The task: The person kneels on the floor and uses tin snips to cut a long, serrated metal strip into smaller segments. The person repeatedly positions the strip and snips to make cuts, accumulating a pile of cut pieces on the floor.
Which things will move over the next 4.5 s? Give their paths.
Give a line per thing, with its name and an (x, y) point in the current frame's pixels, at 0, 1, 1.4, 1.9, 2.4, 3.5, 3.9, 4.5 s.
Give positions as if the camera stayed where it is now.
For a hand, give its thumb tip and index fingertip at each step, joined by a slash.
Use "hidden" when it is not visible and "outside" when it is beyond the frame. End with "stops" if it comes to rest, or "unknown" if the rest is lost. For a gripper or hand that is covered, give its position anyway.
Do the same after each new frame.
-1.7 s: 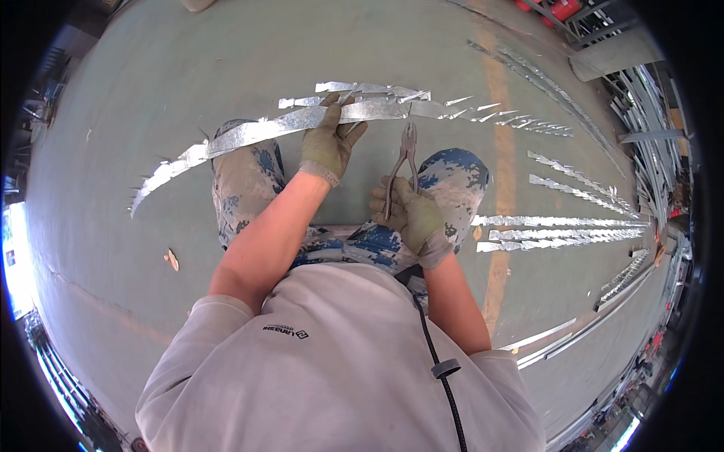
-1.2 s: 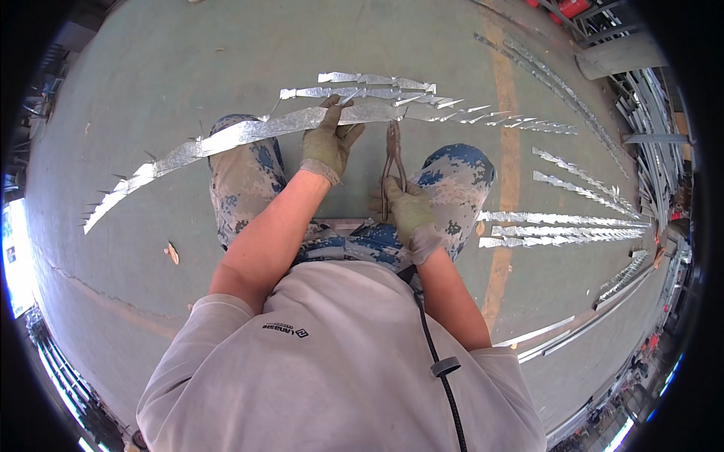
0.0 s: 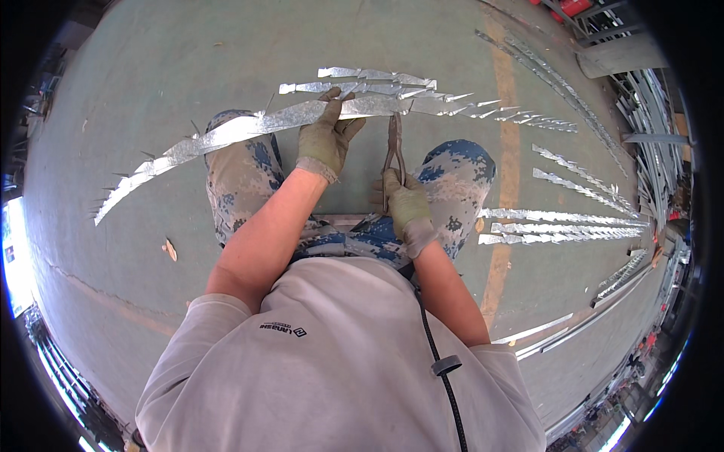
long serrated metal strip: (360, 107) (358, 109) (351, 110) (358, 105) (369, 101) (355, 109) (349, 108) (325, 111)
metal tin snips: (394, 154) (396, 154) (390, 156) (386, 149) (394, 149) (391, 151) (396, 152) (367, 158)
left hand: (333, 100)/(339, 91) (336, 103)/(340, 93) (389, 135)/(388, 136) (401, 126)/(401, 136) (407, 122)/(409, 132) (344, 127)/(354, 125) (316, 110)/(327, 105) (322, 110)/(331, 105)
right hand: (386, 169)/(381, 174) (383, 178)/(388, 180) (381, 170)/(387, 176) (360, 179)/(367, 179) (399, 175)/(388, 184) (380, 178)/(379, 184) (399, 170)/(379, 176) (367, 180)/(361, 184)

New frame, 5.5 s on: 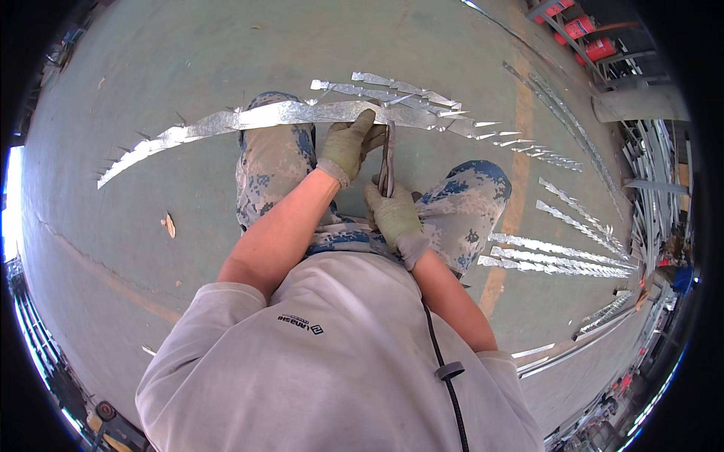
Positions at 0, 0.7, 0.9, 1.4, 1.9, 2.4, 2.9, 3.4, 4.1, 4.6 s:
long serrated metal strip: (360, 112) (381, 115) (383, 115) (388, 111) (395, 113) (395, 116) (394, 116) (383, 116) stops
metal tin snips: (388, 162) (377, 172) (376, 171) (376, 167) (386, 167) (385, 165) (386, 167) (374, 166) (374, 158) (381, 156)
left hand: (372, 113)/(376, 110) (398, 135)/(396, 140) (397, 135)/(395, 140) (403, 133)/(400, 136) (404, 127)/(410, 137) (398, 128)/(408, 135) (408, 130)/(409, 138) (386, 124)/(399, 132) (390, 126)/(402, 129) (389, 131)/(393, 128)
right hand: (368, 185)/(367, 193) (352, 188)/(353, 190) (360, 187)/(354, 192) (384, 176)/(361, 189) (375, 179)/(369, 194) (375, 187)/(369, 200) (373, 180)/(368, 194) (357, 179)/(362, 189) (358, 178)/(358, 186) (364, 176)/(360, 190)

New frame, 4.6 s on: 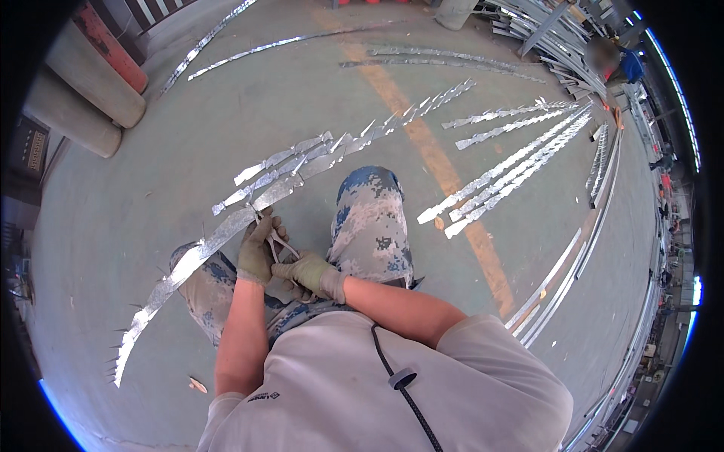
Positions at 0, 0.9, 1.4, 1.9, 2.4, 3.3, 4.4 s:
metal tin snips: (275, 240) (281, 238) (281, 238) (273, 235) (275, 233) (302, 218) (303, 226)
left hand: (265, 217)/(270, 210) (273, 215)/(277, 213) (274, 213)/(281, 212) (251, 229)/(255, 221) (196, 233)/(199, 218) (228, 209)/(239, 201) (233, 209)/(241, 199)
right hand: (271, 265)/(281, 275) (279, 263)/(288, 269) (277, 264)/(293, 265) (276, 262)/(283, 268) (274, 263)/(283, 273) (309, 227)/(301, 241) (305, 238)/(305, 245)

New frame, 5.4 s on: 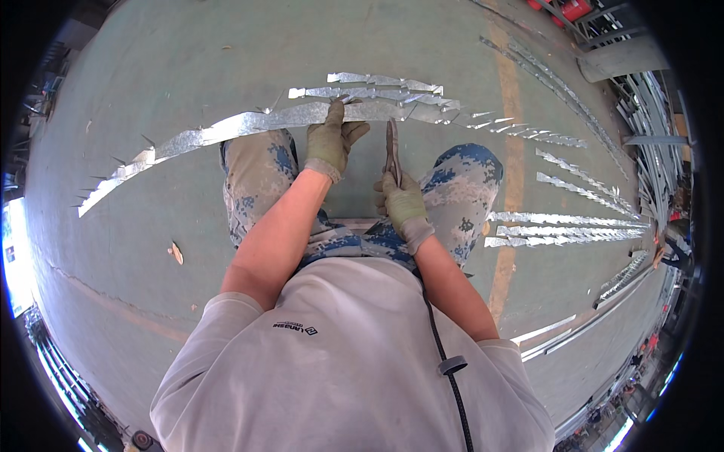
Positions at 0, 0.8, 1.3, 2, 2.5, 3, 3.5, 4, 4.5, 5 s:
long serrated metal strip: (362, 112) (360, 112) (373, 108) (371, 108) (363, 119) (365, 114) (360, 114) (347, 109) (363, 116) (348, 115)
metal tin snips: (391, 158) (388, 157) (377, 152) (375, 153) (382, 164) (390, 160) (394, 158) (392, 150) (413, 162) (386, 163)
left hand: (337, 102)/(347, 99) (340, 106)/(346, 105) (392, 121)/(393, 131) (387, 117)/(390, 127) (385, 121)/(379, 135) (399, 120)/(409, 129) (396, 122)/(406, 131) (314, 103)/(317, 95) (331, 101)/(336, 91) (336, 103)/(338, 94)
right hand: (383, 173)/(380, 176) (380, 177)/(386, 176) (362, 169)/(368, 169) (380, 165)/(374, 178) (369, 176)/(371, 184) (383, 176)/(385, 189) (373, 177)/(379, 185) (383, 173)/(381, 182) (415, 171)/(395, 179) (386, 177)/(378, 188)

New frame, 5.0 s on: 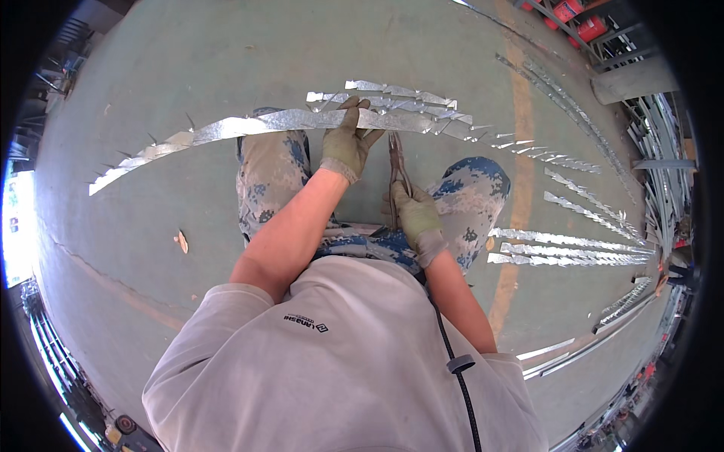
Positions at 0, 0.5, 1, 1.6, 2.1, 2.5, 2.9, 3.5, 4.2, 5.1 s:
left hand: (353, 107)/(356, 98) (353, 107)/(359, 100) (356, 110)/(359, 100) (355, 109)/(359, 101) (354, 110)/(359, 102) (403, 149)/(401, 148) (403, 150)/(401, 150) (402, 150)/(398, 159) (410, 141)/(409, 152) (401, 141)/(413, 148)
right hand: (396, 182)/(388, 192) (390, 178)/(385, 189) (380, 178)/(379, 185) (377, 181)/(379, 187) (376, 181)/(377, 186) (377, 181)/(378, 184) (368, 197)/(372, 199) (360, 203)/(367, 190) (396, 188)/(383, 197) (373, 196)/(379, 200)

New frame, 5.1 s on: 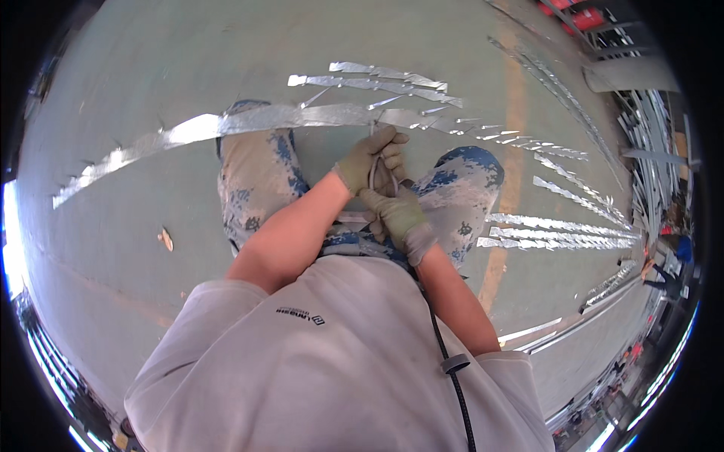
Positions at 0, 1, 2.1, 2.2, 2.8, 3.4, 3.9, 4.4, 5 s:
metal tin snips: (378, 165) (360, 157) (381, 145) (383, 144) (399, 161) (389, 162) (389, 160) (388, 159) (386, 166)
left hand: (387, 132)/(401, 139) (367, 113)/(370, 125) (300, 94)/(305, 81) (305, 93)/(310, 79) (332, 100)/(338, 90) (334, 99)/(341, 90) (335, 101)/(341, 92) (336, 105)/(340, 94) (406, 139)/(402, 145)
right hand: (361, 192)/(367, 196) (335, 180)/(341, 190) (371, 173)/(350, 180) (375, 172)/(353, 177) (391, 183)/(376, 182) (381, 181)/(375, 184) (380, 179)/(373, 182) (377, 177)/(375, 186) (368, 190)/(364, 191)

